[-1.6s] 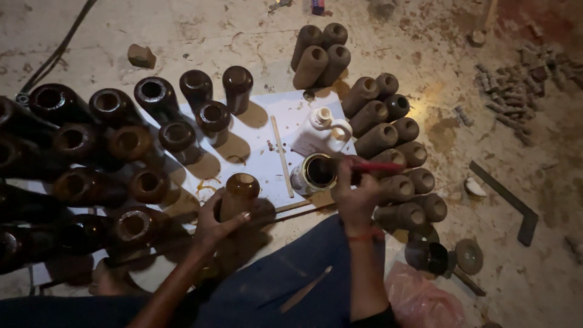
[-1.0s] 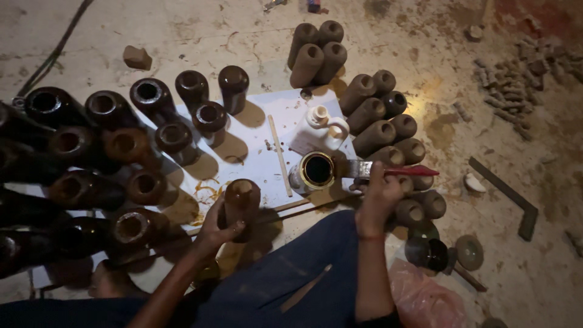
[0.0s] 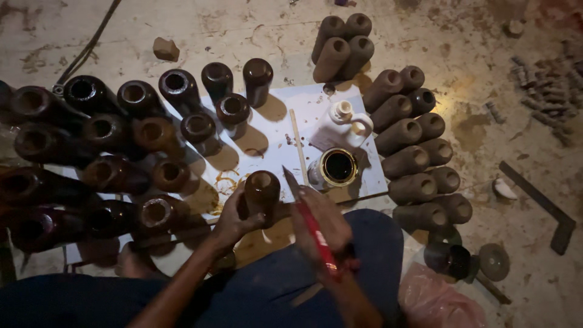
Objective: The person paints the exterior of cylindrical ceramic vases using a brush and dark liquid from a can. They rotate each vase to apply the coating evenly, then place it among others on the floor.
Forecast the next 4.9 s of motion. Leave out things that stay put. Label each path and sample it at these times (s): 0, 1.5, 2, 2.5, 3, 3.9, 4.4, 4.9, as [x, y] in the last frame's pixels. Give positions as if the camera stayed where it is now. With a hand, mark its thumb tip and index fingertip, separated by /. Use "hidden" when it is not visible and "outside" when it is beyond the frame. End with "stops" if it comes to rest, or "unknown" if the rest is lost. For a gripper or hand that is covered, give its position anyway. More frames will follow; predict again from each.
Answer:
red-handled paintbrush: [310, 221] [322, 207] [331, 234] [372, 177] [392, 161] [396, 159] [352, 170] [301, 188]
amber-brown cylindrical vase: [261, 195] [264, 197] [264, 193] [251, 189] [238, 183] [239, 178] [247, 192] [246, 194]
left hand: [267, 219]/[259, 185] [257, 215]/[254, 181] [274, 218]/[257, 179] [264, 211]/[247, 176] [259, 192]/[233, 165] [273, 205]/[256, 153] [211, 211]/[192, 195] [206, 219]/[205, 206]
right hand: [295, 210]/[302, 194] [301, 198]/[304, 187] [315, 226]/[306, 217] [378, 177]/[367, 169] [380, 159]/[380, 153] [391, 153]/[381, 166] [352, 169]/[346, 171] [287, 186]/[287, 182]

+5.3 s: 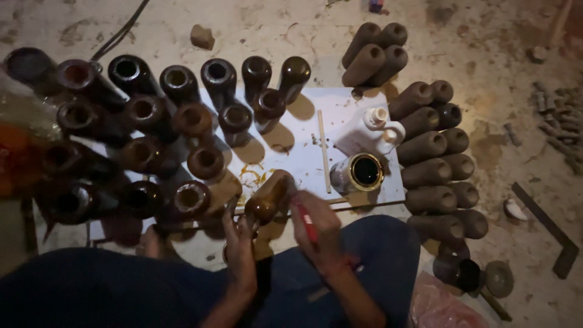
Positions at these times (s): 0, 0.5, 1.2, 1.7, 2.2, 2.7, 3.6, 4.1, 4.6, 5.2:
red-handled paintbrush: [304, 217] [318, 198] [314, 261] [297, 248] [332, 226] [327, 197] [420, 168] [432, 169] [375, 180] [338, 192]
amber-brown cylindrical vase: [270, 196] [274, 198] [272, 196] [273, 195] [273, 196] [275, 197] [277, 194] [282, 194] stops
left hand: [242, 219]/[234, 202] [254, 225]/[241, 204] [240, 226]/[234, 203] [241, 223]/[236, 200] [243, 224]/[236, 204] [259, 231]/[244, 204] [277, 228]/[252, 201] [284, 232]/[261, 201] [283, 238]/[261, 201] [281, 238]/[261, 199]
right hand: [297, 212]/[301, 199] [305, 194]/[307, 189] [282, 239]/[286, 232] [287, 242]/[287, 230] [308, 212]/[309, 210] [311, 197]/[310, 187] [406, 163]/[406, 173] [432, 161]/[423, 167] [371, 178]/[360, 181] [328, 193]/[322, 185]

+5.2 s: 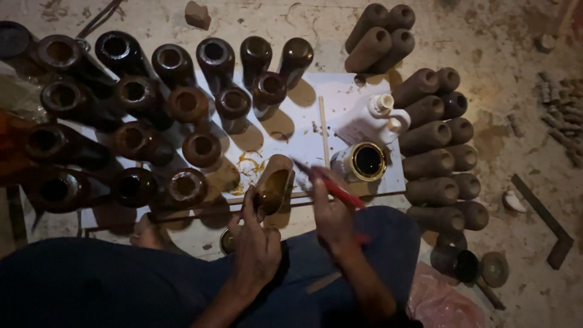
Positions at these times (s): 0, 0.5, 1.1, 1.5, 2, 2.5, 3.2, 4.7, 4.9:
red-handled paintbrush: [328, 185] [315, 207] [315, 230] [311, 197] [322, 177] [325, 176] [412, 172] [324, 181] [319, 212]
left hand: [270, 229]/[250, 191] [269, 231]/[248, 192] [269, 226]/[246, 185] [270, 228]/[251, 188] [272, 227]/[256, 191] [271, 225]/[251, 187] [278, 227]/[257, 185] [289, 246]/[284, 219] [290, 250]/[285, 220]
right hand: [317, 185]/[312, 177] [310, 204]/[302, 197] [301, 221]/[296, 215] [303, 186]/[300, 179] [307, 180]/[303, 169] [318, 179]/[312, 170] [407, 165]/[397, 170] [315, 181]/[311, 172] [309, 202]/[305, 192]

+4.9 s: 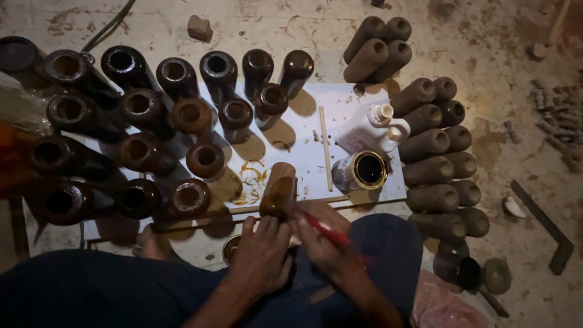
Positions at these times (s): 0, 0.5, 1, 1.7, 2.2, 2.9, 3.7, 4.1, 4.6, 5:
red-handled paintbrush: [317, 225] [327, 222] [325, 188] [347, 206] [322, 229] [342, 197] [310, 197] [303, 183] [301, 185] [301, 193]
amber-brown cylindrical vase: [278, 190] [279, 191] [279, 191] [280, 192] [278, 191] [279, 189] [286, 195] stops
left hand: [289, 262]/[284, 233] [290, 261]/[284, 234] [289, 259]/[286, 235] [290, 259]/[284, 238] [288, 258]/[284, 230] [287, 256]/[283, 233] [294, 260]/[291, 239] stops
right hand: [307, 216]/[302, 206] [314, 212]/[307, 208] [317, 191]/[313, 181] [330, 202]/[319, 200] [315, 220]/[307, 215] [330, 194]/[322, 191] [300, 197]/[297, 193] [291, 179]/[294, 177] [293, 183]/[294, 181] [293, 188]/[292, 184]

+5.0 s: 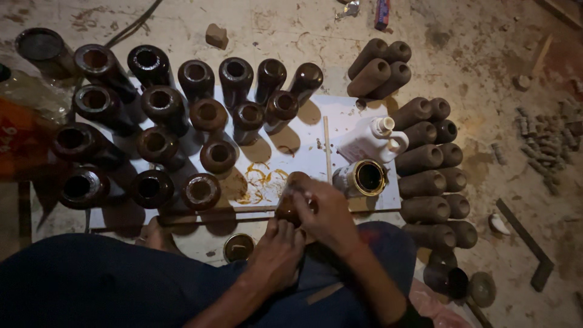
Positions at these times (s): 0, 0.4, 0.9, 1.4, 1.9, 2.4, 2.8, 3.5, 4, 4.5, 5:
red-handled paintbrush: [305, 198] [327, 191] [330, 201] [398, 189] [403, 169] [417, 184] [323, 185] [307, 230] [311, 241] [313, 200] [296, 224]
amber-brown cylindrical vase: [291, 200] [292, 198] [289, 195] [277, 185] [271, 180] [266, 184] [264, 188] [264, 188] [260, 189] [262, 191] [265, 191]
left hand: [291, 258]/[292, 243] [291, 259]/[292, 239] [292, 257]/[292, 235] [274, 226]/[270, 208] [241, 215]/[240, 198] [221, 219]/[231, 207] [226, 229]/[231, 211] [225, 228]/[229, 213] [227, 229]/[230, 213] [228, 232]/[234, 226] [233, 233]/[241, 221]
right hand: [298, 193]/[296, 189] [317, 183]/[314, 177] [319, 196]/[315, 187] [393, 185]/[387, 190] [396, 166]/[400, 173] [417, 182]/[408, 179] [320, 180]/[313, 175] [292, 215]/[289, 205] [296, 230]/[291, 220] [303, 198]/[298, 191] [288, 217]/[285, 205]

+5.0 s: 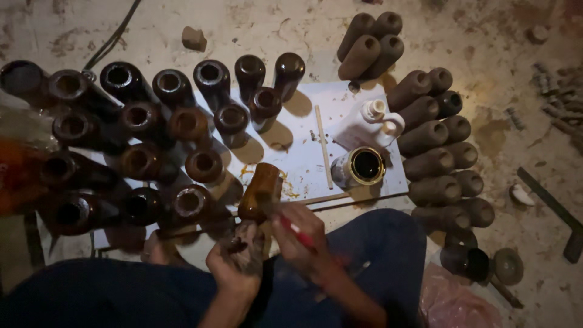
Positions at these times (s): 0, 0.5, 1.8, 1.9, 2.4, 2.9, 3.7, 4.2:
red-handled paintbrush: [287, 224] [303, 235] [315, 228] [309, 189] [301, 203] [339, 202] [337, 196] [339, 197]
amber-brown cylindrical vase: [260, 192] [261, 191] [260, 187] [260, 187] [258, 181] [260, 176] [270, 174] [265, 177]
left hand: [233, 237]/[240, 225] [234, 238]/[237, 222] [229, 231]/[235, 213] [227, 229]/[235, 214] [221, 220]/[233, 207] [307, 198]/[301, 186] [342, 191]/[335, 177] [266, 190]/[256, 171]
right hand: [279, 218]/[275, 207] [283, 229]/[277, 228] [296, 219]/[289, 212] [301, 194]/[296, 186] [292, 203]/[290, 198] [342, 196]/[334, 187] [343, 189]/[338, 181] [340, 198]/[346, 183]

